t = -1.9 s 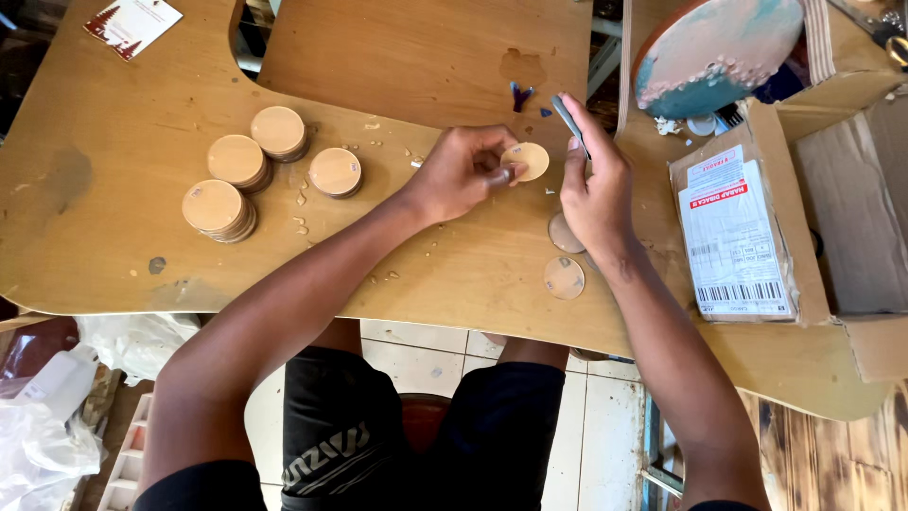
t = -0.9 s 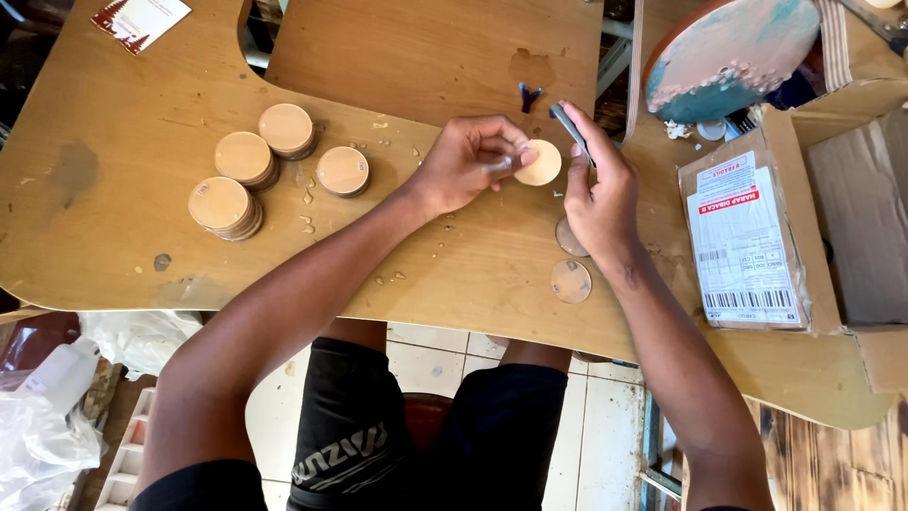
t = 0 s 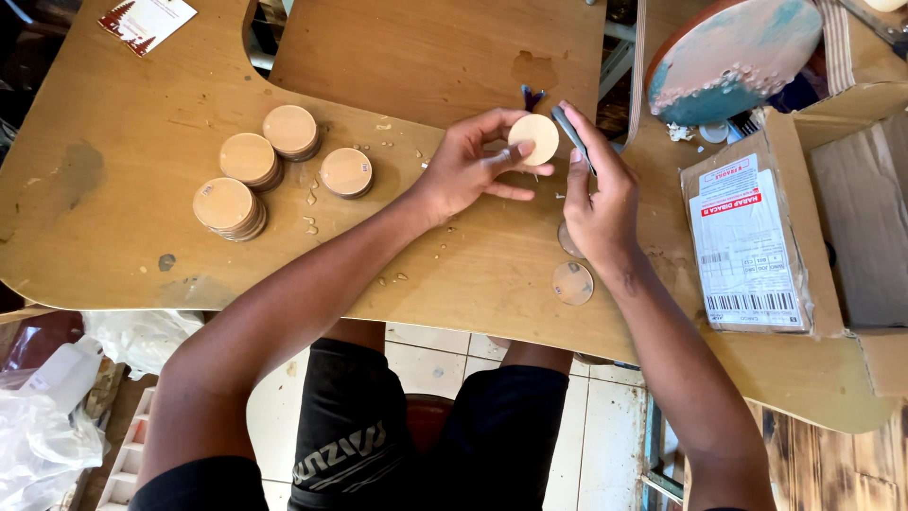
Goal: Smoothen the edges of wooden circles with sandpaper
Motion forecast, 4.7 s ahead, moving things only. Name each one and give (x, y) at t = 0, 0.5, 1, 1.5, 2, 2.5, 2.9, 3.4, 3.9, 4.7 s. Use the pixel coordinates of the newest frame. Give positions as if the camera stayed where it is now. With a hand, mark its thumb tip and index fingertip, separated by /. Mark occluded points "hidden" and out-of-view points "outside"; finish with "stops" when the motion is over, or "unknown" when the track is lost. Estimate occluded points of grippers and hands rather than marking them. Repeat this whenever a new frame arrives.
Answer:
tan wooden disc: (533, 139) (533, 160) (516, 152) (517, 148) (512, 152) hidden hidden hidden (513, 152) (520, 152)
folded gray sandpaper: (569, 132) (544, 144) (527, 145) (530, 151) hidden hidden hidden hidden hidden (532, 143)
left hand: (533, 149)/(540, 120) (543, 173)/(526, 149) (527, 164)/(508, 150) (527, 158)/(511, 149) (521, 160)/(503, 157) (530, 163)/(507, 159) (531, 163)/(508, 158) (529, 160)/(510, 156) stops
right hand: (579, 147)/(563, 106) (555, 161)/(538, 120) (545, 171)/(524, 121) (552, 172)/(528, 118) (540, 169)/(510, 127) (535, 169)/(506, 133) (534, 166)/(505, 133) (539, 163)/(506, 131) (543, 158)/(508, 126) (552, 169)/(529, 118)

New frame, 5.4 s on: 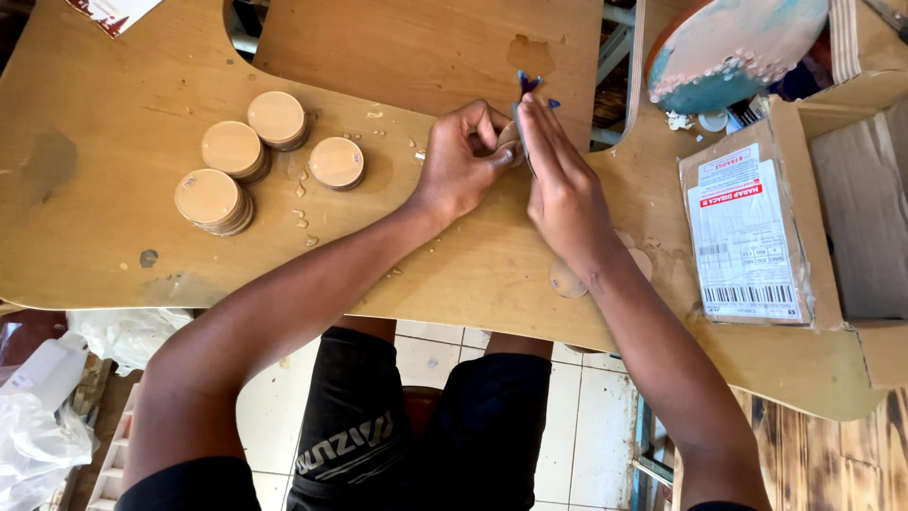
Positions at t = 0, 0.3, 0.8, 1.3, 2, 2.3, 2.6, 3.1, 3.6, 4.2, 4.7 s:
left hand: (521, 148)/(497, 144) (521, 149)/(504, 133) (524, 152)/(506, 144) (519, 149)/(504, 145) (521, 153)/(507, 146) (515, 154)/(504, 146) (528, 151)/(507, 146) (523, 147)/(499, 148) (520, 144)/(492, 151) (523, 135)/(489, 142) (520, 123)/(498, 128)
right hand: (546, 158)/(518, 105) (550, 158)/(532, 106) (536, 158)/(506, 118) (533, 151)/(507, 116) (554, 151)/(534, 105) (533, 157)/(506, 116) (555, 156)/(540, 108) (548, 158)/(533, 108) (550, 160)/(526, 109) (548, 163)/(530, 108) (556, 163)/(539, 105)

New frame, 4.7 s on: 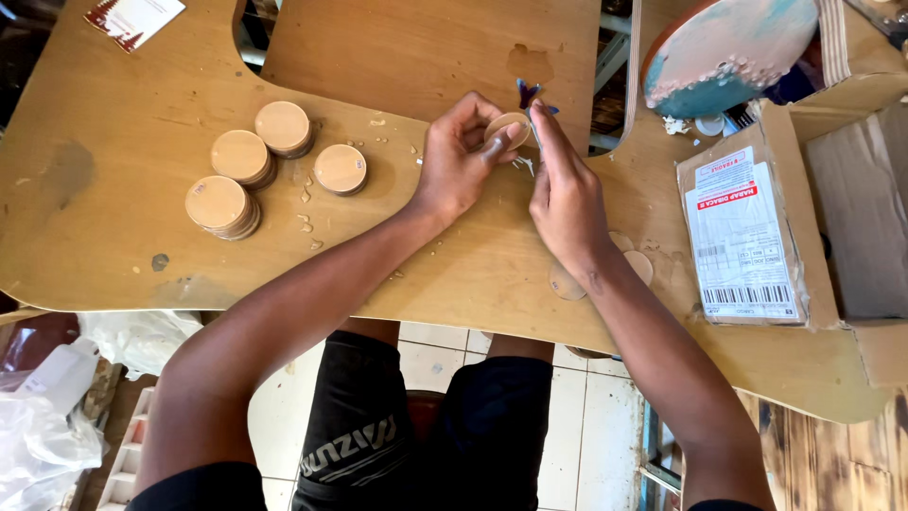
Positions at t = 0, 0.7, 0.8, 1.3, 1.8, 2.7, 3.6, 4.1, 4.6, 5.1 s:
tan wooden disc: (506, 132) (504, 145) (504, 146) (504, 151) (510, 147) (504, 151) (510, 148) (507, 146) (510, 131) (505, 145)
left hand: (519, 128)/(497, 134) (512, 142)/(495, 144) (517, 145)/(502, 148) (519, 147)/(490, 159) (523, 144)/(493, 155) (515, 147)/(500, 151) (520, 142)/(500, 152) (518, 144)/(496, 150) (520, 137)/(503, 133) (519, 150)/(499, 155)
right hand: (555, 167)/(537, 110) (534, 161)/(497, 125) (541, 157)/(511, 115) (536, 159)/(512, 126) (551, 159)/(527, 117) (549, 163)/(514, 123) (559, 167)/(532, 113) (552, 165)/(523, 116) (563, 179)/(540, 111) (545, 155)/(519, 119)

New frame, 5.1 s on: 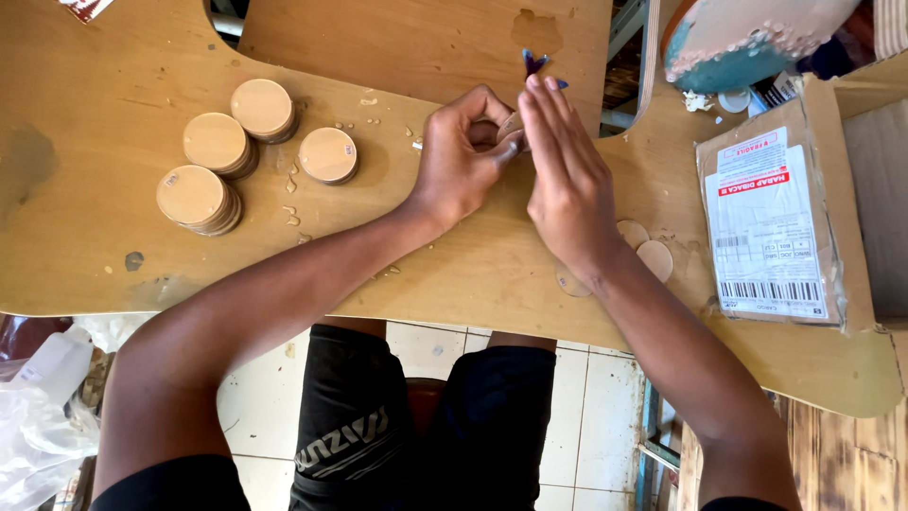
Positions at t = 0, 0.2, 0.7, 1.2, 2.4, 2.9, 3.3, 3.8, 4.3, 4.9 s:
left hand: (526, 133)/(503, 139) (534, 130)/(504, 142) (533, 136)/(506, 144) (525, 137)/(492, 146) (524, 144)/(510, 146) (528, 136)/(501, 137) (524, 123)/(500, 128) (516, 124)/(496, 130) (527, 124)/(491, 124) (521, 116)/(498, 127)
right hand: (555, 139)/(527, 99) (562, 138)/(544, 86) (557, 136)/(534, 93) (538, 148)/(505, 110) (545, 144)/(520, 107) (549, 148)/(518, 108) (566, 151)/(524, 101) (549, 148)/(509, 109) (575, 154)/(537, 93) (554, 141)/(519, 96)

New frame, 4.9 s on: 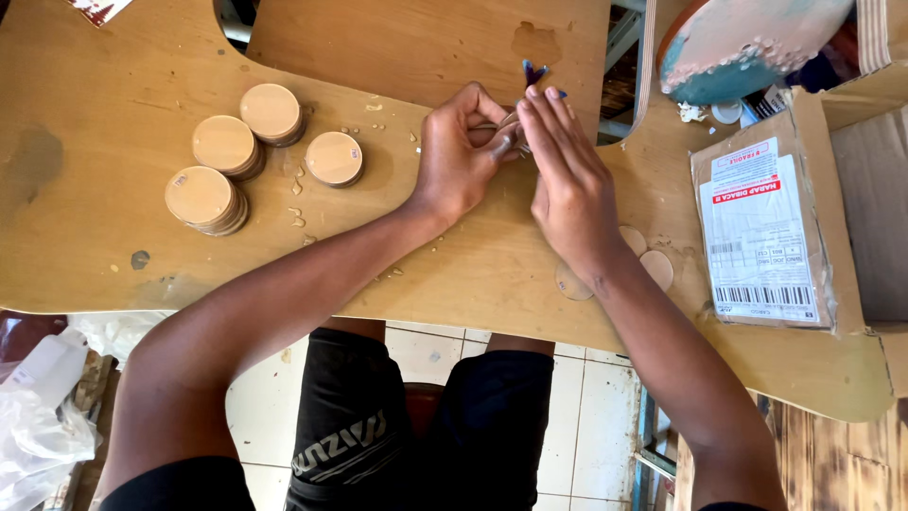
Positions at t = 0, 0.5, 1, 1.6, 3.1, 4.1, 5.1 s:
right hand: (556, 147)/(523, 103) (541, 153)/(507, 115) (551, 150)/(521, 107) (547, 150)/(513, 111) (570, 160)/(553, 97) (567, 152)/(533, 95) (544, 155)/(511, 108)

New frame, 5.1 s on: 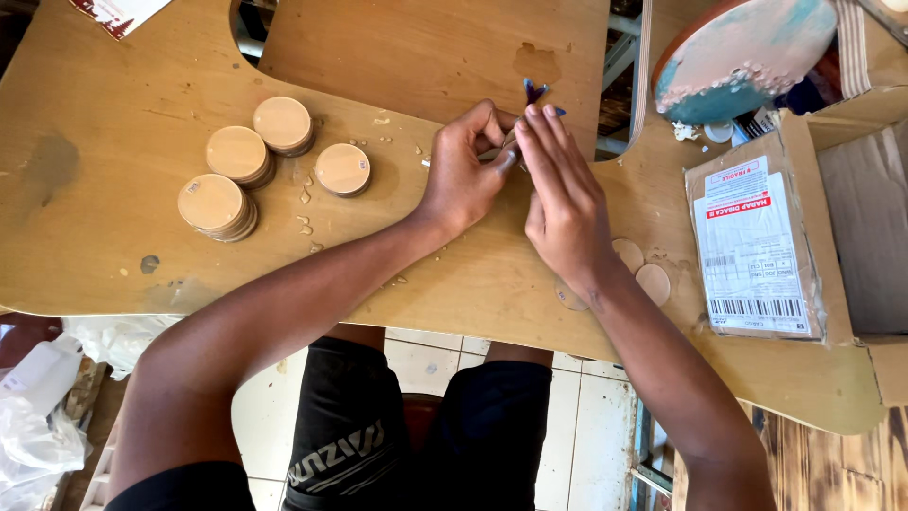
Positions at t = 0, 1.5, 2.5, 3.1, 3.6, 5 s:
tan wooden disc: (509, 145) (527, 157) (518, 141) (513, 146) (515, 142) (525, 150)
left hand: (518, 141)/(499, 144) (532, 152)/(512, 135) (526, 149)/(525, 136) (529, 148)/(525, 137) (526, 149)/(523, 137) (522, 152)/(508, 152)
right hand: (545, 169)/(516, 124) (578, 169)/(568, 98) (565, 175)/(539, 118) (559, 178)/(533, 126) (558, 180)/(536, 128) (571, 174)/(550, 112)

